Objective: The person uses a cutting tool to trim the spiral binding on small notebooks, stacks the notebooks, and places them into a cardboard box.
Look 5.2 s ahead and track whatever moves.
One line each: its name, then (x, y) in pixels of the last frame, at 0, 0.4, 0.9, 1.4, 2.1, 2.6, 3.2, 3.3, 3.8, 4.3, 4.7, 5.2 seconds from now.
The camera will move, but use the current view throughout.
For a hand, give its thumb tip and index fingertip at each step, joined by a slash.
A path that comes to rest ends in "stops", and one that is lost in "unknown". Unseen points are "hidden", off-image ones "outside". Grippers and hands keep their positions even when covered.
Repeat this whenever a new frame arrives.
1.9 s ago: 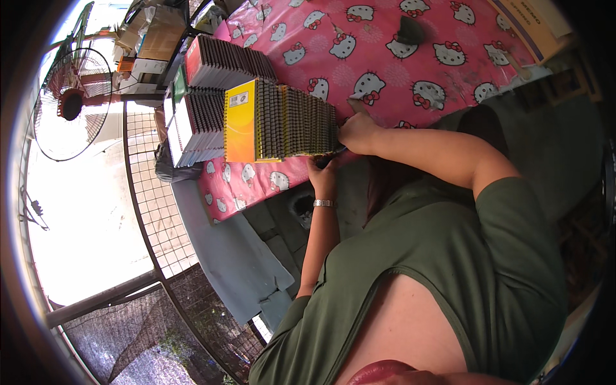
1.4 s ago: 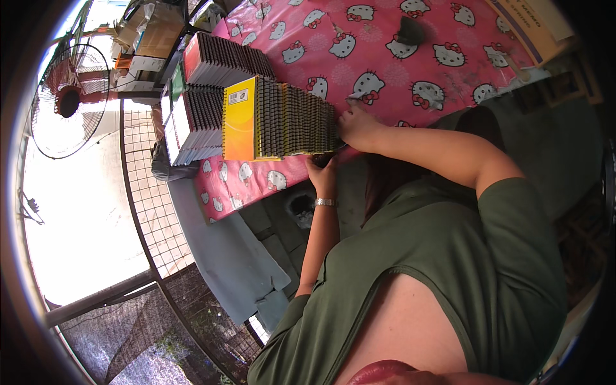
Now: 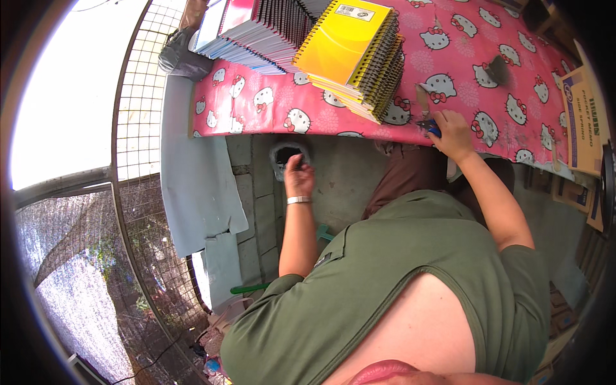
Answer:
blue-handled cutting pliers: (429, 126) (431, 126) (422, 106) (387, 104) (387, 103) (388, 102) (383, 106) (383, 109) (384, 112) (380, 112) stops
left hand: (296, 156)/(294, 154) (241, 166)/(254, 174) (265, 52)/(266, 42) (355, 63)/(357, 35) (352, 72)/(359, 35) (353, 76)/(358, 32) (351, 78)/(359, 17) (351, 78)/(360, 17) (351, 77)/(357, 19) (350, 78)/(359, 19) (353, 80)/(364, 17) (350, 84)/(369, 18)
right hand: (431, 133)/(436, 118) (432, 132)/(438, 118) (423, 116)/(430, 94) (384, 119)/(387, 84) (382, 120)/(384, 95) (381, 120)/(381, 100) (379, 123)/(379, 102) (378, 125)/(379, 104) (383, 127)/(387, 97) (377, 125)/(382, 95) (370, 130)/(369, 108) (378, 127)/(378, 101)

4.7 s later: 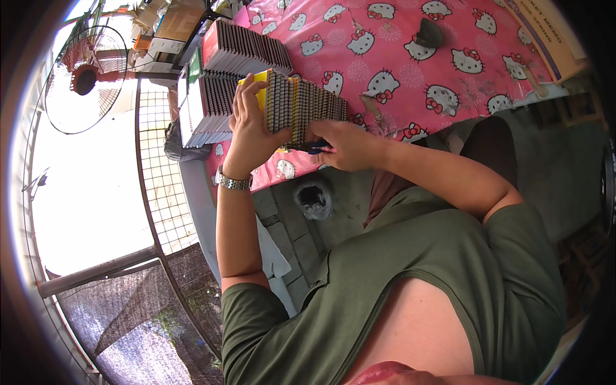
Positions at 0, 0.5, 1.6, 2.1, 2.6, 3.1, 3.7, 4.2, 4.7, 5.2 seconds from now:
blue-handled cutting pliers: (312, 147) (314, 148) (318, 145) (320, 141) (317, 143) (320, 140) (324, 141) (330, 139) stops
left hand: (286, 131)/(264, 82) (287, 135)/(267, 79) (298, 128)/(299, 68) (297, 129)/(302, 71) (297, 130)/(302, 73) (301, 126)/(311, 82) (306, 127)/(311, 83) (311, 116)/(313, 86) (309, 116)/(317, 90) (310, 127)/(319, 91)
right hand: (315, 165)/(309, 146) (322, 158)/(312, 138) (323, 161)/(316, 145) (322, 155)/(317, 141) (322, 157)/(318, 144) (326, 158)/(320, 142) (329, 151)/(323, 135) (336, 152)/(328, 129) stops

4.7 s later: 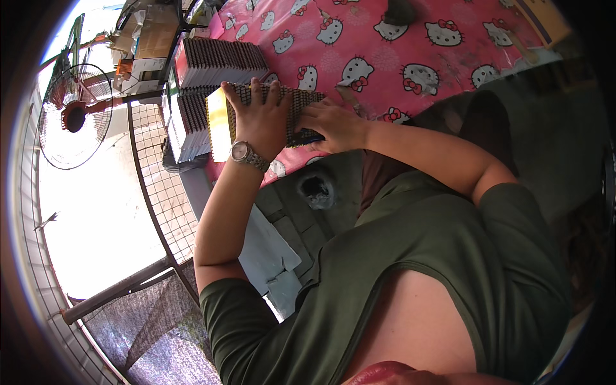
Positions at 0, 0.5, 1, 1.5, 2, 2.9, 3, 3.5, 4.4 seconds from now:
left hand: (283, 118)/(287, 90) (287, 128)/(289, 90) (289, 125)/(289, 90) (288, 119)/(289, 92) (291, 124)/(290, 90) (292, 129)/(291, 93) (292, 134)/(292, 93) (297, 129)/(295, 93) (295, 128)/(294, 96)
right hand: (312, 147)/(299, 130) (315, 149)/(305, 131) (314, 150)/(302, 130) (309, 151)/(300, 131) (316, 152)/(306, 131) (311, 152)/(305, 136) (312, 149)/(306, 133) (318, 153)/(309, 134) (313, 155)/(310, 140)

